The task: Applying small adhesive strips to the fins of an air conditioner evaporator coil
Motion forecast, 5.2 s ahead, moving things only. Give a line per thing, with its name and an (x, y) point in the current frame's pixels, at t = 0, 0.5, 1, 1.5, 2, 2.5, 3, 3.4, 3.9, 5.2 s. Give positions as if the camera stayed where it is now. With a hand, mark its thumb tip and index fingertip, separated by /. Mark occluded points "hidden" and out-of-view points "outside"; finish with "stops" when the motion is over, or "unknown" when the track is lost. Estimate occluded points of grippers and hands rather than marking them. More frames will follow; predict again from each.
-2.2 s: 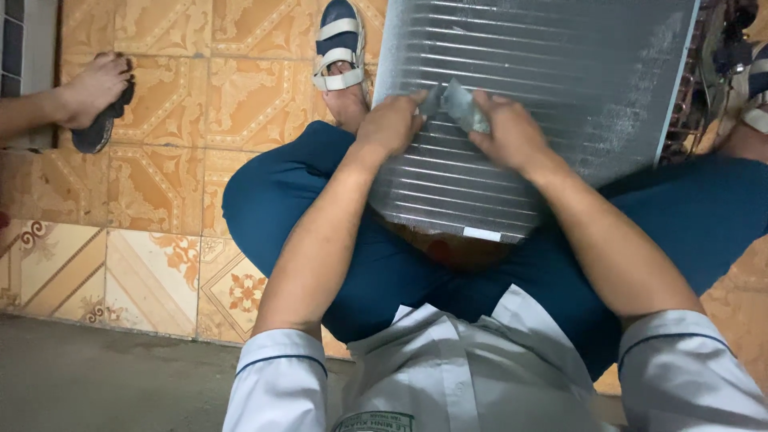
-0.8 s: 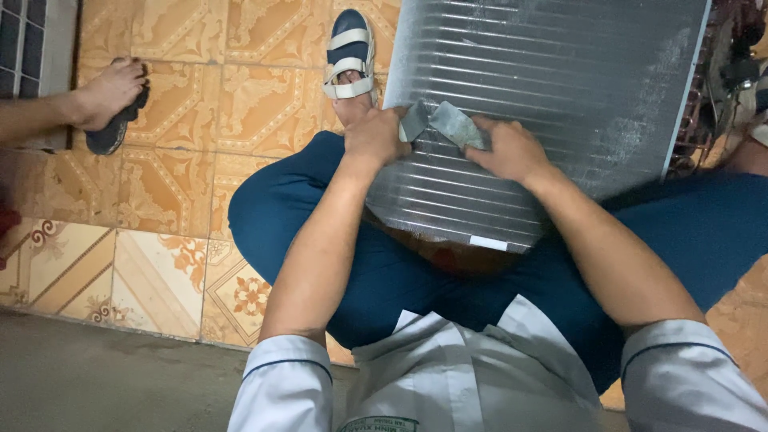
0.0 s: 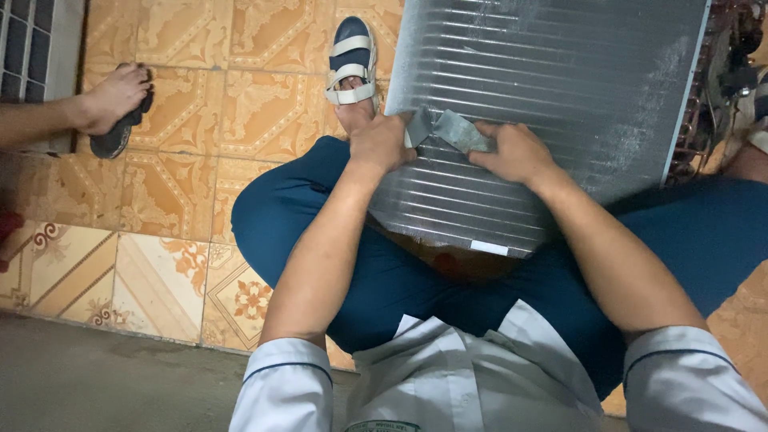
flat grey metal strip: (461, 133) (462, 133) (463, 129) (462, 131) (464, 130) (468, 130) (466, 127) (470, 121) (472, 117) (465, 119)
flat metal strip with white band: (418, 127) (418, 127) (419, 126) (422, 126) (422, 124) (424, 121) (422, 124) (419, 118) (429, 114) (431, 114)
left hand: (414, 153)/(410, 121) (416, 151)/(409, 121) (416, 150)/(412, 120) (417, 151)/(414, 119) (418, 149)/(414, 125) (418, 141)/(416, 117) (410, 135)/(415, 121) (401, 134)/(407, 118) (414, 134)/(419, 115) (417, 130)/(426, 107)
right hand: (466, 158)/(479, 131) (467, 155)/(481, 130) (471, 154)/(481, 128) (466, 158)/(477, 129) (464, 155)/(476, 130) (466, 154)/(479, 129) (471, 152)/(481, 124) (470, 147)/(482, 119) (477, 142)/(488, 113) (464, 145)/(470, 112)

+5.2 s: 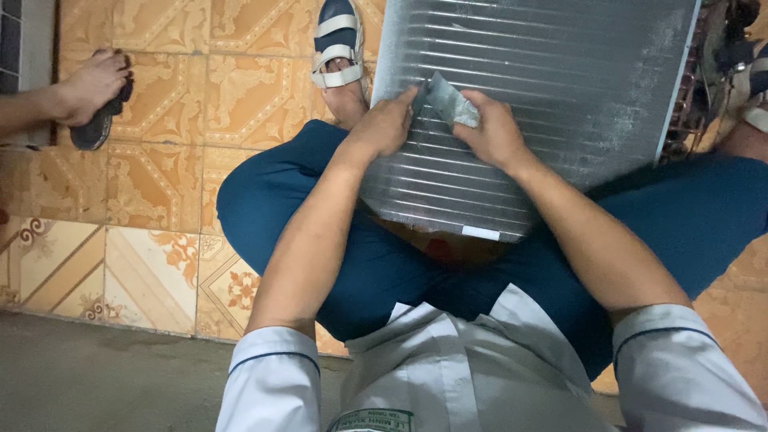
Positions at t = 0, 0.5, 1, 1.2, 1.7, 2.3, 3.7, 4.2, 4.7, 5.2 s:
flat grey metal strip: (452, 103) (466, 86) (454, 101) (452, 101) (521, 52) (505, 57) (511, 136) (523, 129) (560, 109) (568, 110)
flat metal strip with white band: (419, 100) (404, 86) (410, 97) (410, 96) (440, 118) (493, 139) (474, 153) stops
left hand: (405, 116)/(413, 92) (383, 111)/(394, 75) (386, 118)/(401, 86) (394, 115)/(399, 99) (415, 143)/(435, 110) (472, 149)/(496, 117) (272, 108)/(281, 101) (286, 112)/(291, 117) (283, 114)/(289, 110) (284, 111)/(288, 107)
right hand: (453, 130)/(458, 95) (466, 121)/(476, 95) (463, 111)/(464, 115) (458, 113)/(462, 115) (528, 62)/(528, 65) (508, 77)/(511, 71) (520, 159)/(530, 127) (526, 155)/(549, 111) (557, 98)/(600, 57) (566, 101)/(599, 69)

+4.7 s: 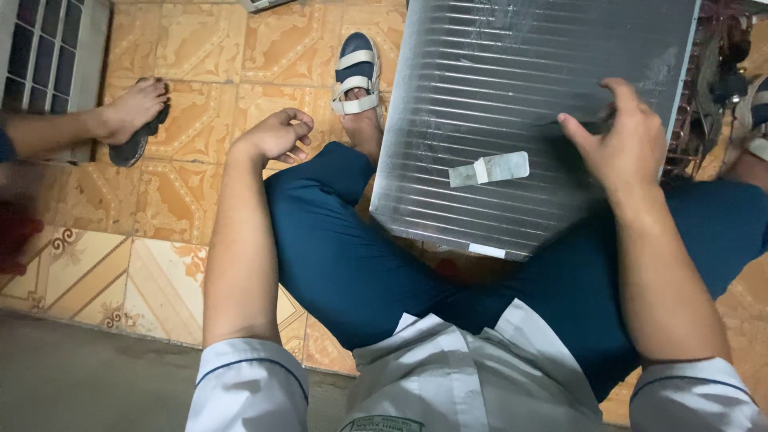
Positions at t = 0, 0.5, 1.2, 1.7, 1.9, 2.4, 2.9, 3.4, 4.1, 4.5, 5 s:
left hand: (306, 130)/(310, 126) (306, 127)/(310, 124) (250, 115)/(259, 109) (177, 229)/(186, 227) (179, 254)/(182, 253) (131, 288)/(158, 264) (92, 279)/(128, 264) (77, 271)/(119, 258) (62, 275)/(102, 229) (68, 275)/(105, 234) (58, 279)/(105, 259)
right hand: (567, 119)/(609, 82) (576, 123)/(608, 93) (566, 133)/(597, 108) (566, 132)/(593, 108) (568, 133)/(596, 110) (567, 135)/(592, 116) stops

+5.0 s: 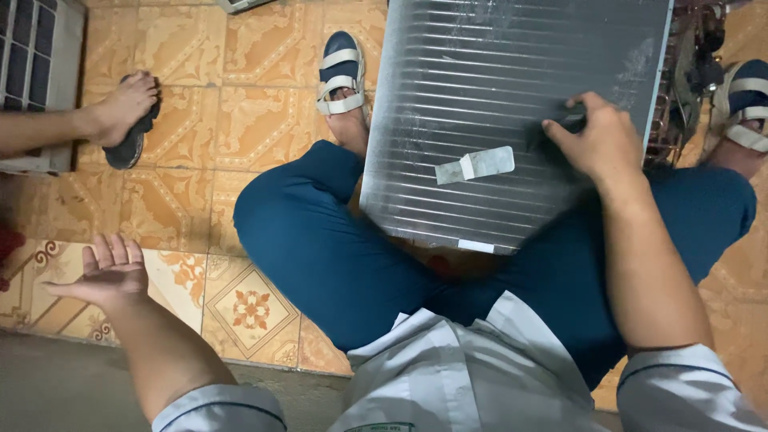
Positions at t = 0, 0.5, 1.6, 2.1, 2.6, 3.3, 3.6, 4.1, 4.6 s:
thin metal tweezers: hidden hidden hidden hidden hidden hidden hidden (329, 76) (460, 107)
left hand: (41, 295)/(90, 272) (53, 297)/(91, 251) (43, 302)/(85, 258) (7, 311)/(59, 284) (4, 331)/(23, 292) outside/(1, 355) (73, 289)/(105, 276) (315, 110)/(331, 67) (458, 103)/(472, 60)

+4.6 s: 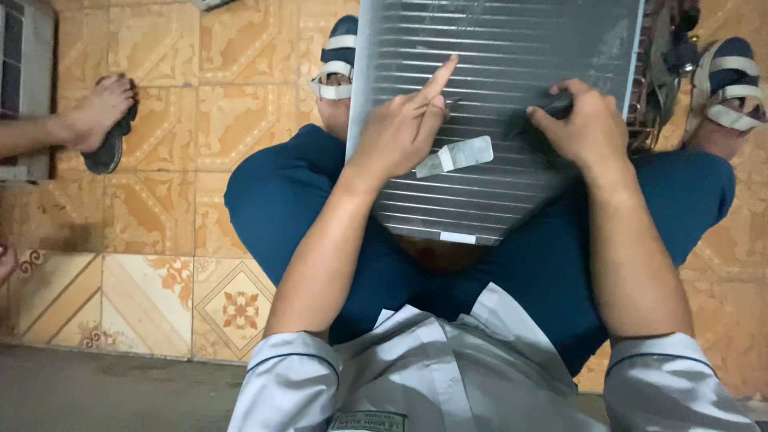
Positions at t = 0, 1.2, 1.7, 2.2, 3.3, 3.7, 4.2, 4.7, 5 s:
flat grey metal strip: (544, 115) (538, 112) (549, 105) (560, 121) (605, 150) (599, 144) (600, 138) (591, 127) (596, 136)
thin metal tweezers: (439, 106) (140, 238) (326, 80) (475, 111) (527, 149) (521, 165) (527, 157) (537, 125) (540, 112)
left hand: (437, 101)/(450, 58) (101, 197)/(111, 190) (316, 100)/(316, 90) (446, 138)/(452, 124) (499, 162)/(502, 163) (494, 170)/(494, 173) (499, 161)/(504, 162) (521, 133)/(527, 120) (514, 123)/(531, 105)
right hand: (535, 117)/(557, 101) (563, 97)/(586, 84) (568, 99)/(580, 89) (571, 144)/(567, 126) (590, 151)/(606, 143) (583, 151)/(592, 131) (583, 147)/(588, 132) (588, 138)/(584, 125) (596, 98)/(598, 86)

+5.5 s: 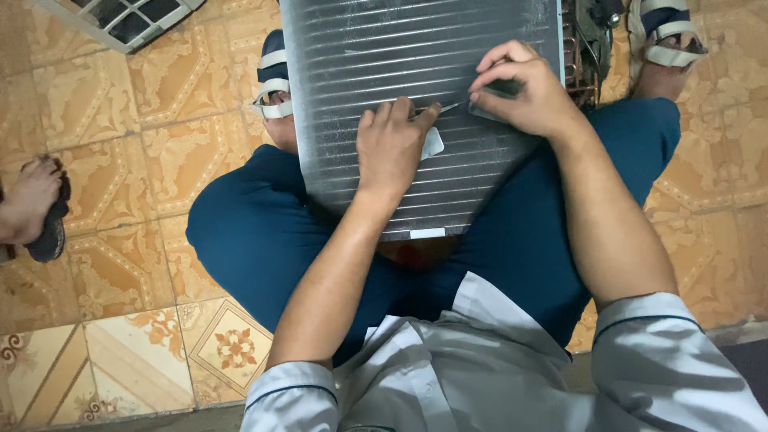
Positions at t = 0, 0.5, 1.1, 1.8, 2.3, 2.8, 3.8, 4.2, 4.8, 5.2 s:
flat grey metal strip: (498, 107) (498, 107) (498, 107) (498, 107) (498, 107) (498, 107) (495, 124) (492, 124) (401, 123) (372, 150)
thin metal tweezers: (442, 109) (447, 96) (452, 91) (433, 71) (309, 30) (329, 96) hidden hidden hidden hidden
left hand: (419, 119)/(432, 101) (420, 116)/(429, 98) (428, 110)/(433, 93) (417, 101)/(416, 78) (298, 62)/(295, 41) (317, 107)/(322, 98) (314, 134)/(316, 143) (307, 143)/(315, 140) (321, 153)/(322, 149) (322, 152)/(323, 152)
right hand: (474, 102)/(475, 93) (495, 80)/(497, 71) (472, 100)/(471, 88) (506, 77)/(508, 69) unknown

